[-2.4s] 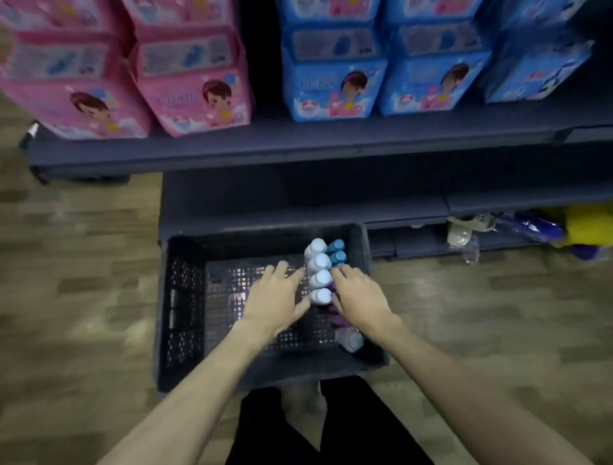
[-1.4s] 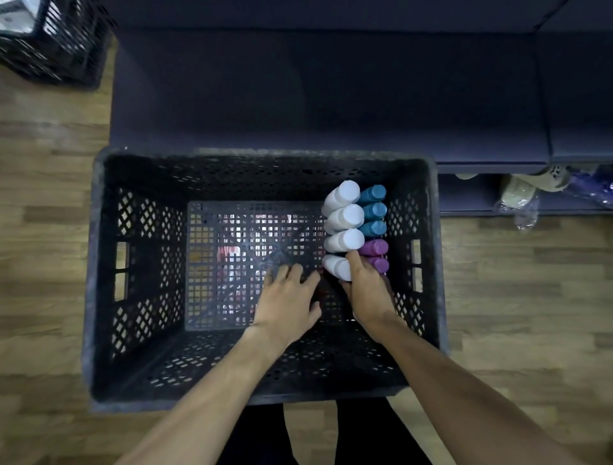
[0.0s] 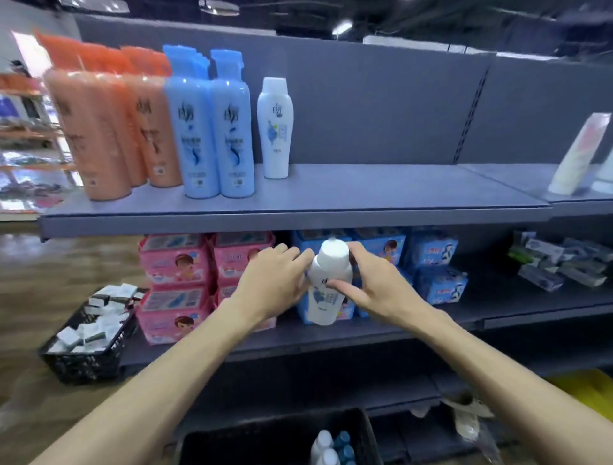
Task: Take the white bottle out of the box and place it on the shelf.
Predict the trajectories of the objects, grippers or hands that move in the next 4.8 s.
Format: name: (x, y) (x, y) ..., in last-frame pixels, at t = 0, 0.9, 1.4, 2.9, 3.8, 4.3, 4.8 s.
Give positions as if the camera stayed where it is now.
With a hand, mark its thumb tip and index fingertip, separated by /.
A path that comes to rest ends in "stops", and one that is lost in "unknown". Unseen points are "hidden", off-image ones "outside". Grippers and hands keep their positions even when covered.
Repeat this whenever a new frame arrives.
white shampoo bottle: (328, 283) (312, 135) (312, 140) (278, 127) (275, 124) (280, 119) (280, 119)
left hand: (303, 274)/(300, 269) (270, 137)/(274, 129) (253, 184)/(263, 173) (235, 178)/(245, 180) (238, 178)/(245, 180) (234, 185)/(247, 185) (309, 252)/(307, 252)
right hand: (328, 283)/(335, 252) (314, 122)/(314, 99) (310, 166)/(317, 137) (276, 182)/(295, 166) (273, 181)/(293, 168) (306, 179)/(316, 172) (346, 259)/(349, 249)

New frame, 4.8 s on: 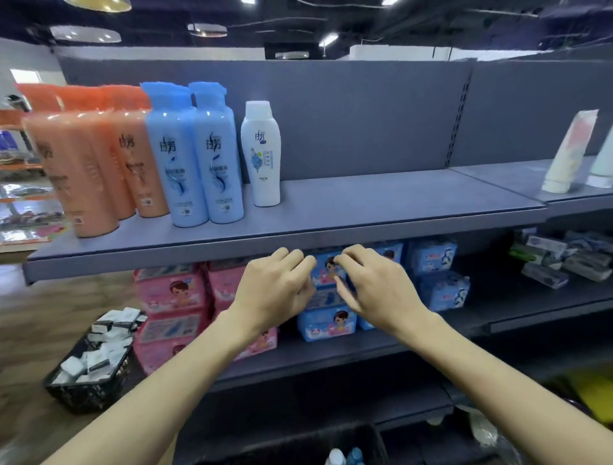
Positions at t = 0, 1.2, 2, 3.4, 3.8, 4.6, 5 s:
white shampoo bottle: hidden outside outside (318, 268) (290, 166) (269, 170) (269, 165)
left hand: (301, 274)/(299, 274) outside outside (287, 275)/(280, 269) (251, 197)/(246, 184) (235, 202)/(237, 180) (245, 207)/(245, 191)
right hand: (340, 278)/(343, 267) outside outside (316, 262)/(321, 221) (287, 142)/(292, 100) (269, 222)/(280, 181) (270, 217)/(282, 193)

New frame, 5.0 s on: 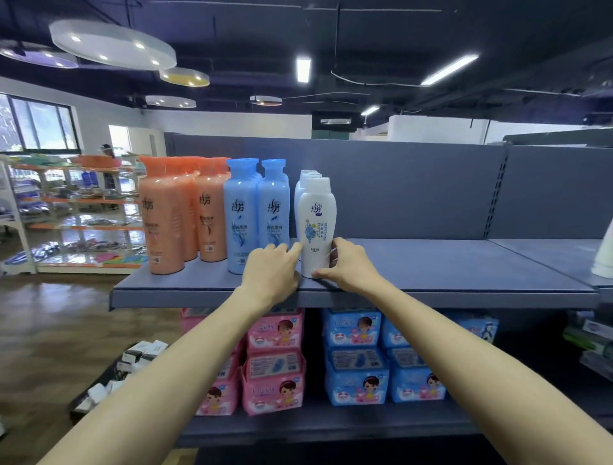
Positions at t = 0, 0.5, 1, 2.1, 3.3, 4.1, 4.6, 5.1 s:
white shampoo bottle: (316, 228) (312, 223) (312, 221) (314, 216) stops
left hand: (292, 264)/(293, 249) (296, 257)/(293, 249) (297, 255)/(292, 253) outside/(371, 446) outside outside outside outside/(313, 454)
right hand: (313, 275)/(325, 253) (311, 268)/(327, 246) (310, 265)/(327, 246) outside/(422, 449) outside outside outside outside/(357, 450)

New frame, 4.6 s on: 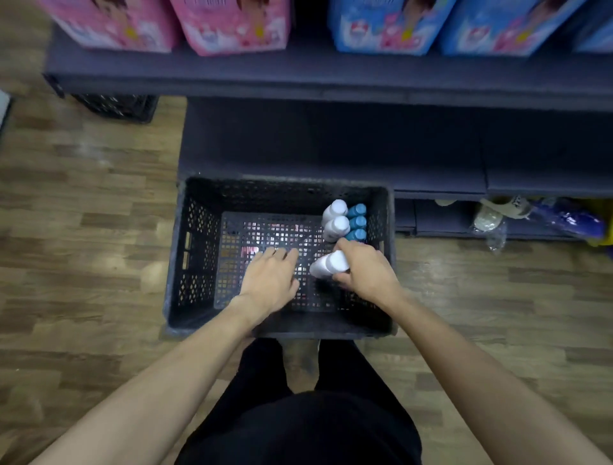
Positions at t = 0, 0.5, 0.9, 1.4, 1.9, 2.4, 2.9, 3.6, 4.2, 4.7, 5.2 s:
white shampoo bottle: (329, 265) (320, 122) hidden hidden hidden hidden hidden hidden hidden hidden hidden
left hand: (297, 275)/(294, 250) (281, 135)/(289, 104) unknown
right hand: (334, 273)/(338, 255) (338, 128)/(366, 91) unknown

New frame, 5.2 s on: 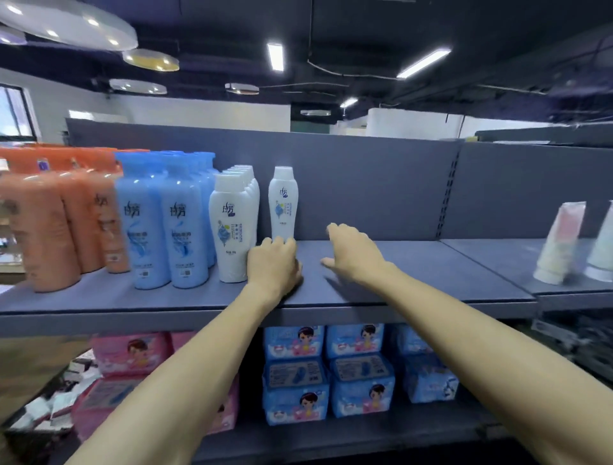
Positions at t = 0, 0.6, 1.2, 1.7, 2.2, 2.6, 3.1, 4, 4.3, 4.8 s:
white shampoo bottle: hidden outside outside outside outside outside outside outside (304, 362) (291, 245)
left hand: (292, 258)/(288, 256) (264, 390)/(261, 376) outside outside outside outside outside (273, 464)/(263, 445) (277, 351)/(267, 342) (274, 242)/(261, 234)
right hand: (322, 257)/(333, 240) (300, 396)/(303, 365) outside outside outside outside outside (301, 448)/(299, 389) (308, 333)/(311, 289) (292, 211)/(290, 173)

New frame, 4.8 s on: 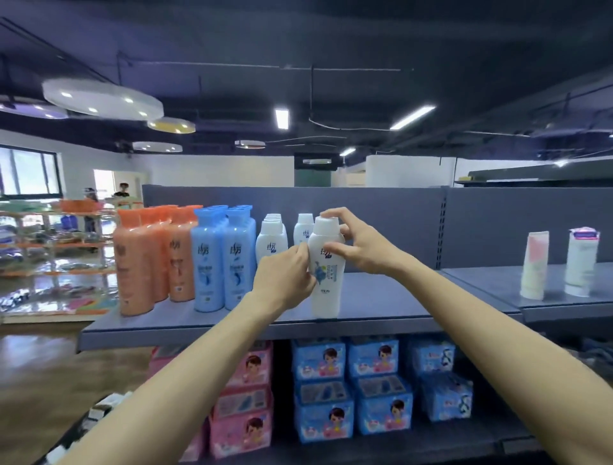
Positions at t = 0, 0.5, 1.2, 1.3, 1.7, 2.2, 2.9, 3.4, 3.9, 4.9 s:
white shampoo bottle: (326, 268) (322, 270) (319, 260) (318, 258) (312, 251) (306, 245) (306, 244) (307, 246) (307, 262) (307, 262)
left hand: (312, 267)/(303, 261) (307, 290)/(302, 284) (309, 285)/(304, 283) (310, 285)/(304, 283) (305, 285)/(299, 284) (306, 285)/(301, 284) (305, 286)/(300, 285) (305, 283)/(300, 285) (310, 315)/(308, 303) outside
right hand: (325, 244)/(322, 219) (320, 287)/(329, 218) (318, 299)/(326, 273) (317, 297)/(325, 273) (312, 287)/(320, 269) (306, 280)/(316, 265) (302, 277)/(316, 267) (307, 278)/(322, 270) (345, 314)/(345, 297) outside/(322, 447)

